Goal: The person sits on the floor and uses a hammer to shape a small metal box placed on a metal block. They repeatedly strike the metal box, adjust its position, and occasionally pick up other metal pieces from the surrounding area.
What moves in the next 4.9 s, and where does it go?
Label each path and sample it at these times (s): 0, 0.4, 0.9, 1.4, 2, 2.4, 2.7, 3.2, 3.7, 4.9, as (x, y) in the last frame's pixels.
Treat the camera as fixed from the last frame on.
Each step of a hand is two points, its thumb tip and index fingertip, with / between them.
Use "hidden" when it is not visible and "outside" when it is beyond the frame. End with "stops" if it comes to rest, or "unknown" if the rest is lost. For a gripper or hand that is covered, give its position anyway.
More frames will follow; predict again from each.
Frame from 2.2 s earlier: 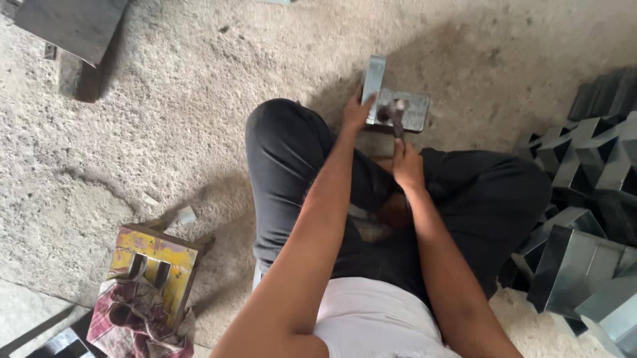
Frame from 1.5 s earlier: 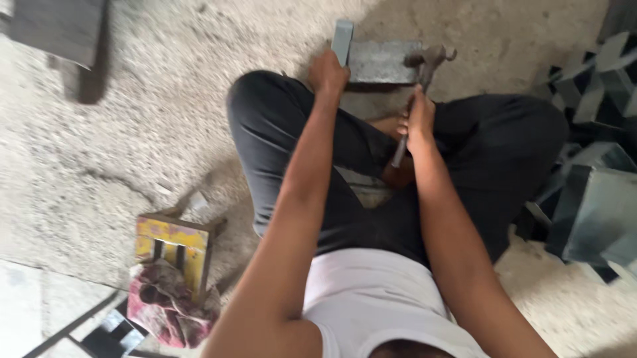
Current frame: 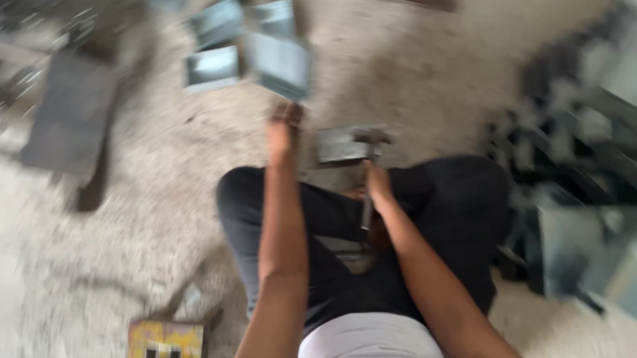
claw hammer: (370, 164) (356, 156) (373, 147) (378, 154) (391, 141) (388, 146) (401, 149) (394, 127) (408, 148) (354, 148)
small sheet-metal box: (280, 66) (218, 5) (218, 5) (218, 5) hidden hidden hidden hidden hidden hidden
small sheet-metal box: hidden outside (579, 64) (314, 142) (344, 153) (345, 151) (333, 140) (335, 133) (346, 123) (360, 121)
left hand: (279, 100)/(284, 89) (510, 185)/(532, 147) (514, 96)/(521, 78) (346, 158)/(336, 143) (338, 139)/(345, 125) (339, 131)/(349, 120) (344, 132)/(346, 119) (348, 127)/(348, 120) (345, 132)/(339, 116) (356, 137)/(345, 126)
right hand: (369, 162)/(366, 176) (340, 168)/(357, 161) (356, 171)/(363, 164) (368, 162)/(375, 147) (383, 159)/(398, 138) (381, 161)/(393, 143) (392, 159)/(405, 136) (398, 153)/(404, 125) (398, 173)/(415, 144) (363, 178)/(360, 150)

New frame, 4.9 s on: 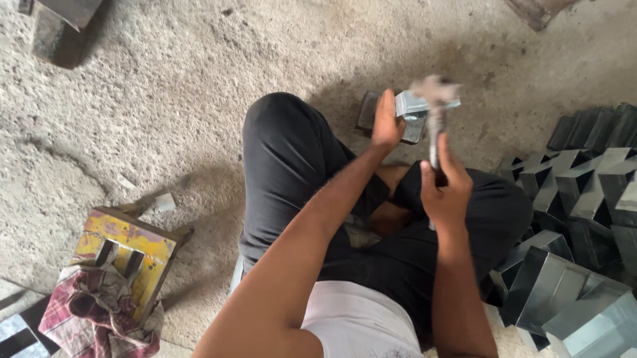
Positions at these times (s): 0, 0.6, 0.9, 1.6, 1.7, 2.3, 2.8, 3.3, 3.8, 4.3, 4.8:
claw hammer: (436, 127) (431, 135) (488, 137) (451, 129) (460, 131) (443, 153) (460, 142) (446, 150) (569, 229) (490, 168) (462, 161)
small sheet-metal box: (420, 103) (424, 100) (395, 108) (389, 110) (389, 113) (391, 116) (388, 98) (391, 110) (430, 109) (435, 108) (433, 114)
left hand: (399, 116)/(397, 101) (400, 116)/(398, 97) (402, 108)/(408, 94) (397, 106)/(404, 97) (398, 105)/(405, 94) (395, 96)/(403, 80) (410, 119)/(397, 114) (416, 96)/(396, 104) (399, 103)/(396, 118) stops
right hand: (426, 162)/(445, 133) (425, 175)/(442, 146) (463, 178)/(490, 152) (442, 157)/(462, 129) (444, 156)/(464, 130) (429, 166)/(445, 147) (442, 163)/(466, 144) (433, 174)/(452, 157) (504, 236)/(530, 225) (454, 199)/(477, 187) (443, 188)/(456, 174)

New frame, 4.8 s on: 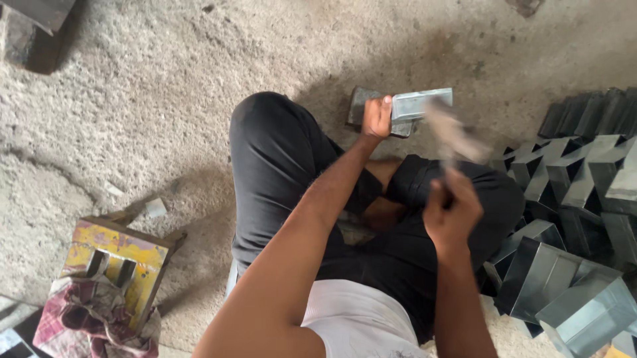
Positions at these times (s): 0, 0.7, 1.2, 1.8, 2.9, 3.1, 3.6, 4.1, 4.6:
claw hammer: (451, 154) (419, 137) (451, 109) (418, 134) (471, 141) (538, 208) (443, 127) (427, 141) (425, 131)
small sheet-metal box: (420, 105) (367, 95) (367, 107) (364, 110) (404, 89) (407, 85) (406, 95) (411, 95) (369, 112)
left hand: (390, 96)/(388, 110) (388, 100)/(383, 88) (348, 98)/(357, 72) (349, 100)/(348, 77) (376, 80)/(375, 86) (374, 89)/(378, 91) (377, 92)/(383, 95) (387, 91)/(383, 91) (367, 98)/(360, 75)
right hand: (433, 182)/(445, 168) (407, 154)/(416, 141) (433, 141)/(449, 126) (410, 149)/(424, 136) (442, 171)/(469, 159) (474, 214)/(482, 208) (426, 162)/(443, 147) (425, 169)/(437, 150) (416, 152)/(429, 139)

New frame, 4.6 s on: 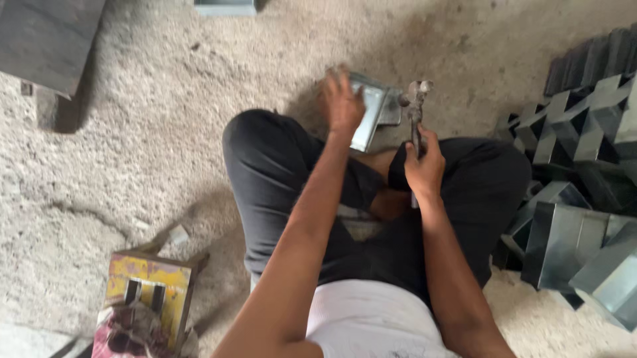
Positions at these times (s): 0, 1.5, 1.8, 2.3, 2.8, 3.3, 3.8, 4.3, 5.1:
claw hammer: (416, 121) (453, 102) (483, 94) (433, 96) (417, 127) (425, 122) (427, 111) (409, 125) (398, 125)
small sheet-metal box: (362, 111) (377, 97) (376, 93) (376, 93) (368, 103) (370, 99) (358, 85) (417, 70) (409, 65)
left hand: (358, 98)/(345, 78) (351, 102)/(356, 81) (349, 101)/(356, 86) (351, 101)/(356, 89) (350, 98)/(344, 73) (339, 86)/(340, 56) (329, 73)/(328, 52) (427, 79)/(440, 58) (419, 69)/(433, 47)
right hand: (411, 145)/(421, 129) (440, 129)/(457, 111) (464, 122)/(485, 103) (430, 128)/(441, 107) (412, 140)/(422, 128) (414, 132)/(425, 119) (416, 128)/(430, 114) (410, 130)/(401, 142) (395, 114)/(394, 127)

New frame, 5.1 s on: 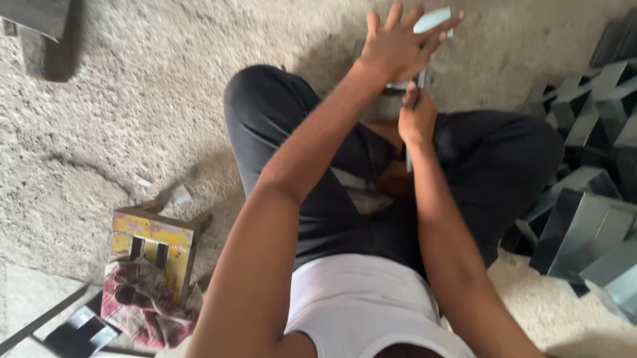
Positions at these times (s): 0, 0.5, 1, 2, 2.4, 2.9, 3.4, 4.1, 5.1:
claw hammer: (410, 97) (406, 99) (394, 103) (441, 124) (450, 102) (411, 88) (475, 100) (471, 69) (400, 102)
small sheet-metal box: (430, 27) (433, 29) (429, 38) (383, 69) (366, 90) (375, 85) (375, 60) (377, 62) (413, 47)
left hand: (442, 33)/(462, 6) (446, 38)/(465, 11) (444, 48)/(456, 18) (366, 55)/(373, 30) (378, 68)/(385, 54) (382, 69)/(395, 57) (391, 64)/(407, 46) (395, 58)/(397, 46) (385, 75)/(383, 53)
right hand: (408, 85)/(405, 100) (402, 89)/(401, 98) (394, 92)/(395, 85) (435, 126)/(429, 130) (436, 128)/(445, 111) (410, 119)/(420, 101) (461, 110)/(471, 91) (457, 101)/(472, 78) (407, 143)/(418, 125)

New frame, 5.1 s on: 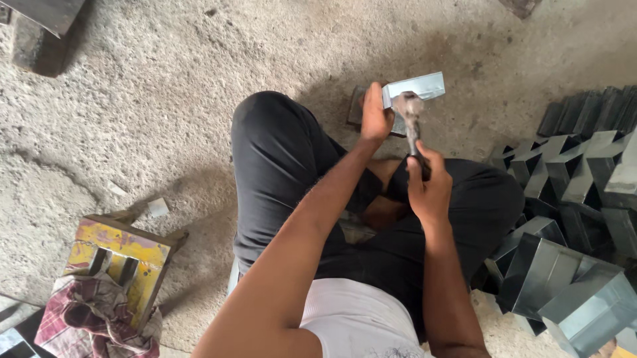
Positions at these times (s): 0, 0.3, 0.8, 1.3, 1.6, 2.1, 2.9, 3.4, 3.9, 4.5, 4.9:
claw hammer: (412, 129) (421, 138) (479, 137) (493, 116) (546, 114) (440, 134) (421, 118) (434, 140) (544, 172) (421, 124) (407, 113)
small sheet-metal box: (413, 91) (412, 98) (394, 102) (391, 103) (390, 103) (385, 107) (368, 105) (362, 107) (406, 99) (407, 91) (405, 90)
left hand: (386, 110)/(388, 91) (388, 114)/(387, 94) (366, 105)/(379, 83) (364, 103)/(374, 82) (363, 106)/(371, 85) (364, 100)/(370, 76) (347, 94)/(363, 64) (387, 120)/(387, 103) (372, 88)/(372, 100) (375, 83)/(377, 102) (371, 80)/(372, 98)
right hand: (415, 164)/(426, 150) (414, 165)/(426, 153) (465, 166)/(477, 159) (486, 142)/(498, 136) (513, 146)/(530, 138) (432, 148)/(443, 139) (417, 134)/(427, 126) (425, 145)/(437, 140) (499, 200)/(499, 193) (416, 147)/(428, 129) (405, 136)/(415, 116)

